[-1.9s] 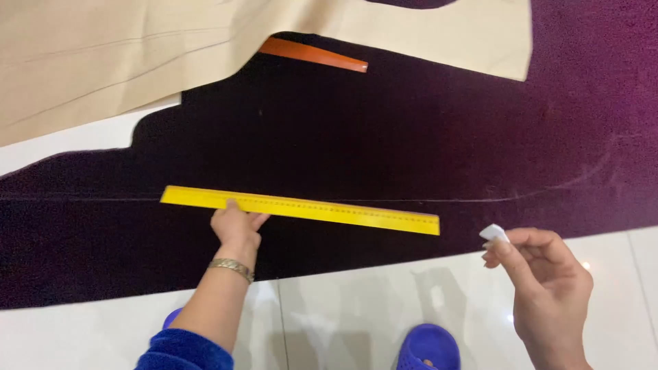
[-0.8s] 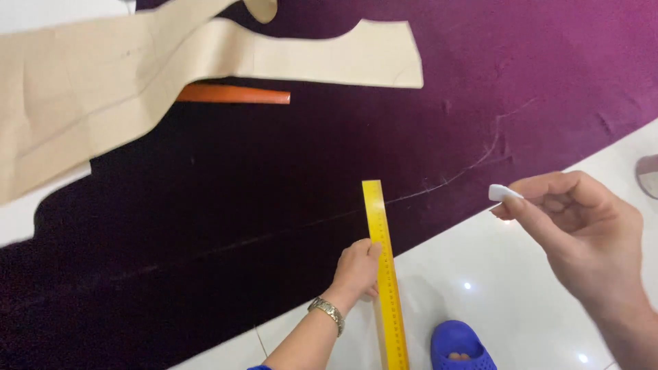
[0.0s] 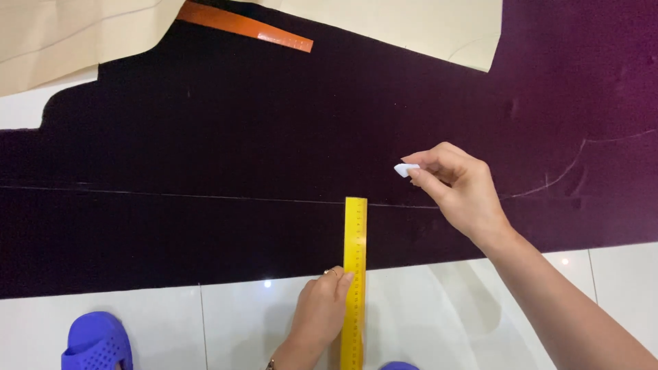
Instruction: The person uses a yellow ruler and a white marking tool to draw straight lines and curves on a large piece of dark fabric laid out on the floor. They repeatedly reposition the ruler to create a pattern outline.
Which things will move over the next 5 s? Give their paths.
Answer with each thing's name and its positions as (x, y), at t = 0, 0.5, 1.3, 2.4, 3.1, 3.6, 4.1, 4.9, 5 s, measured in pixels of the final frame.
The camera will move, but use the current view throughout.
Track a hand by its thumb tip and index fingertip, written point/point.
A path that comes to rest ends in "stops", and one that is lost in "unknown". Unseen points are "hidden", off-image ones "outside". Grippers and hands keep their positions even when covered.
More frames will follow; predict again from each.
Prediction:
yellow ruler: (354, 313) (357, 306) (357, 305) (212, 250) (222, 262) (215, 220) (196, 209) (202, 198) (203, 198)
white tailor's chalk: (406, 170) (392, 181) (373, 193) (388, 299) (352, 314) (384, 222) (366, 221) (369, 212) (369, 213)
left hand: (358, 280)/(350, 277) (355, 271)/(355, 289) (356, 271)/(356, 285) (157, 203)/(168, 200) (46, 202)/(32, 190) (61, 205)/(50, 202) (68, 199)/(66, 193) (79, 190)/(78, 187) (81, 189)/(78, 188)
right hand: (409, 171)/(403, 163) (393, 183)/(389, 179) (376, 194)/(369, 191) (393, 302)/(391, 300) (356, 316)/(351, 321) (386, 232)/(391, 229) (367, 225)/(370, 227) (371, 218)/(375, 218) (371, 218)/(374, 217)

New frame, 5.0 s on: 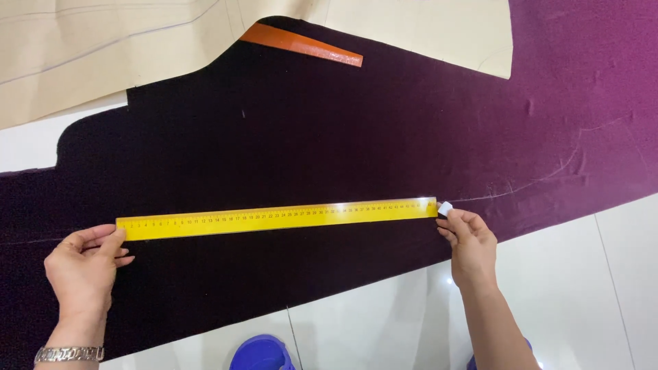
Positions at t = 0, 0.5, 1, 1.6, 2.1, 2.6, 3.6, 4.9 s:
yellow ruler: (278, 218) (287, 218) (307, 221) (308, 222) (307, 222) (293, 226) (236, 233) (280, 221)
white tailor's chalk: (445, 209) (446, 210) (454, 208) (454, 209) (454, 209) (199, 211) hidden (270, 202)
left hand: (121, 230)/(115, 229) (120, 232)/(119, 231) (108, 239)/(109, 246) (109, 240)/(109, 245) (111, 238)/(109, 244) (185, 266)/(164, 239) (199, 282)/(190, 233) (332, 261)/(333, 241)
right hand: (450, 213)/(450, 212) (453, 216)/(453, 217) (459, 211)/(458, 211) (459, 211)/(459, 213) (460, 211)/(460, 212) (206, 213)/(200, 206) (195, 220)/(200, 218) (279, 201)/(273, 204)

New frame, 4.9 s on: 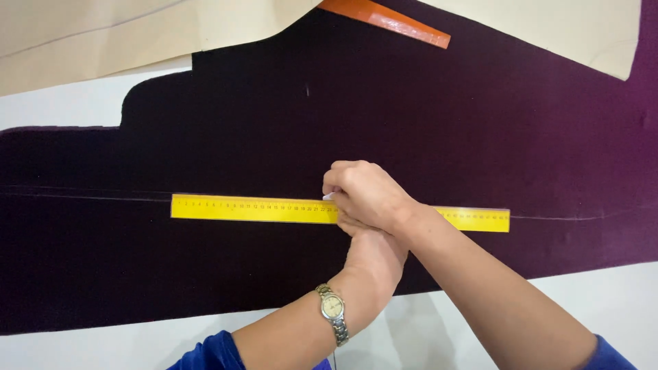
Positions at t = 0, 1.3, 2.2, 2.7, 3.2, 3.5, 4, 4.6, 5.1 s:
yellow ruler: (331, 213) (338, 262) (218, 311) (244, 285) (284, 295) (313, 279) (319, 232) (327, 216) (326, 216)
white tailor's chalk: (329, 196) (413, 302) (306, 357) (325, 337) (358, 320) (385, 299) (496, 230) (516, 228) (516, 229)
left hand: (381, 264)/(385, 242) (332, 266)/(325, 264) unknown
right hand: (338, 197)/(332, 198) (417, 298)/(420, 301) (308, 357)/(315, 361) (328, 343)/(333, 340) (360, 326)/(367, 327) (390, 303)/(391, 301) (502, 238)/(505, 238) (521, 234)/(522, 233) (521, 235)/(522, 235)

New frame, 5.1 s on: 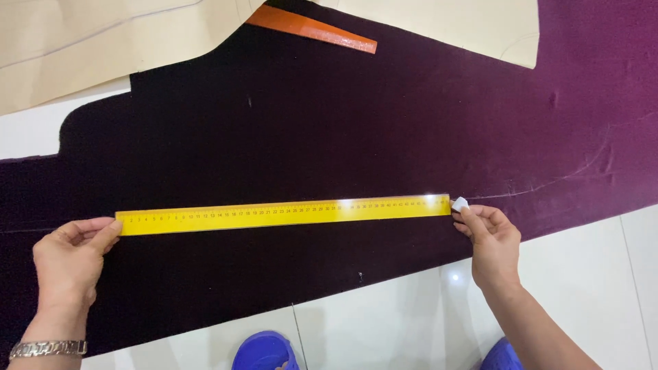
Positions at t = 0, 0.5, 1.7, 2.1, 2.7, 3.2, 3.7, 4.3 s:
yellow ruler: (284, 214) (315, 214) (318, 215) (307, 217) (290, 218) (210, 234) (208, 230) (272, 217)
white tailor's chalk: (460, 205) (458, 207) (467, 204) (455, 198) (426, 183) (130, 214) (319, 214) (524, 214)
left hand: (118, 223)/(112, 221) (118, 226)/(117, 228) (113, 227)/(114, 232) (113, 230)/(112, 230) (113, 232)/(109, 229) (209, 289)/(191, 237) (223, 281)/(210, 226) (222, 247)/(209, 222)

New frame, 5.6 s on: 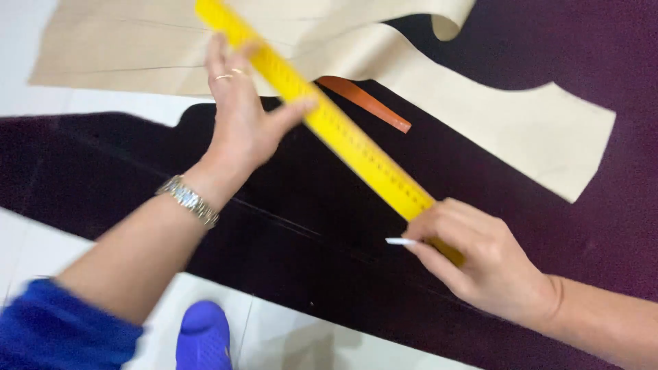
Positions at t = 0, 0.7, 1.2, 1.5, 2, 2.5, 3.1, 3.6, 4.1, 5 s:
yellow ruler: (334, 128) outside outside (415, 369) (415, 365) (417, 362) outside outside outside outside
white tailor's chalk: (399, 242) (598, 290) (522, 280) (478, 278) (458, 281) (438, 284) (495, 294) (485, 296) (501, 307) (503, 306)
left hand: (309, 110)/(263, 68) (435, 321)/(422, 306) outside/(400, 338) (420, 363)/(406, 333) (421, 362)/(409, 333) (422, 363)/(411, 333) outside/(436, 345) outside/(433, 345) outside/(437, 347) outside/(456, 357)
right hand: (405, 253)/(406, 249) (604, 296)/(606, 289) (522, 286)/(518, 281) (477, 281)/(479, 280) (460, 284)/(459, 284) (440, 287)/(435, 287) (499, 294)/(490, 291) (489, 296)/(481, 294) (509, 307)/(509, 310) (508, 306)/(504, 309)

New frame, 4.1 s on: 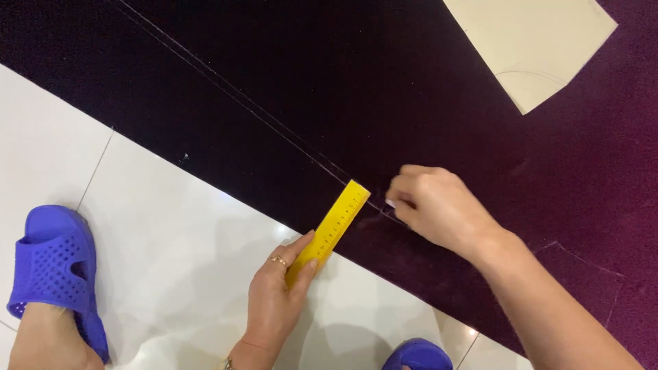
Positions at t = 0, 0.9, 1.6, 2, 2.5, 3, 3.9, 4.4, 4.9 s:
yellow ruler: (305, 263) (326, 278) (350, 294) (349, 295) (352, 295) (363, 301) (352, 278) (405, 182) (548, 217)
white tailor's chalk: (391, 202) (392, 200) (429, 210) (418, 210) (428, 219) (434, 215) (473, 237) (473, 336) outside
left hand: (315, 262)/(311, 232) (334, 278)/(329, 248) (360, 292)/(352, 265) (361, 292)/(352, 267) (361, 291)/(355, 267) (371, 295)/(365, 272) (358, 274)/(348, 247) (426, 106)/(405, 98) outside/(642, 36)
right hand: (398, 203)/(397, 208) (397, 202)/(392, 203) (435, 211)/(427, 208) (424, 213)/(416, 210) (436, 222)/(430, 224) (440, 218)/(431, 213) (482, 240)/(472, 239) (476, 339)/(474, 346) outside

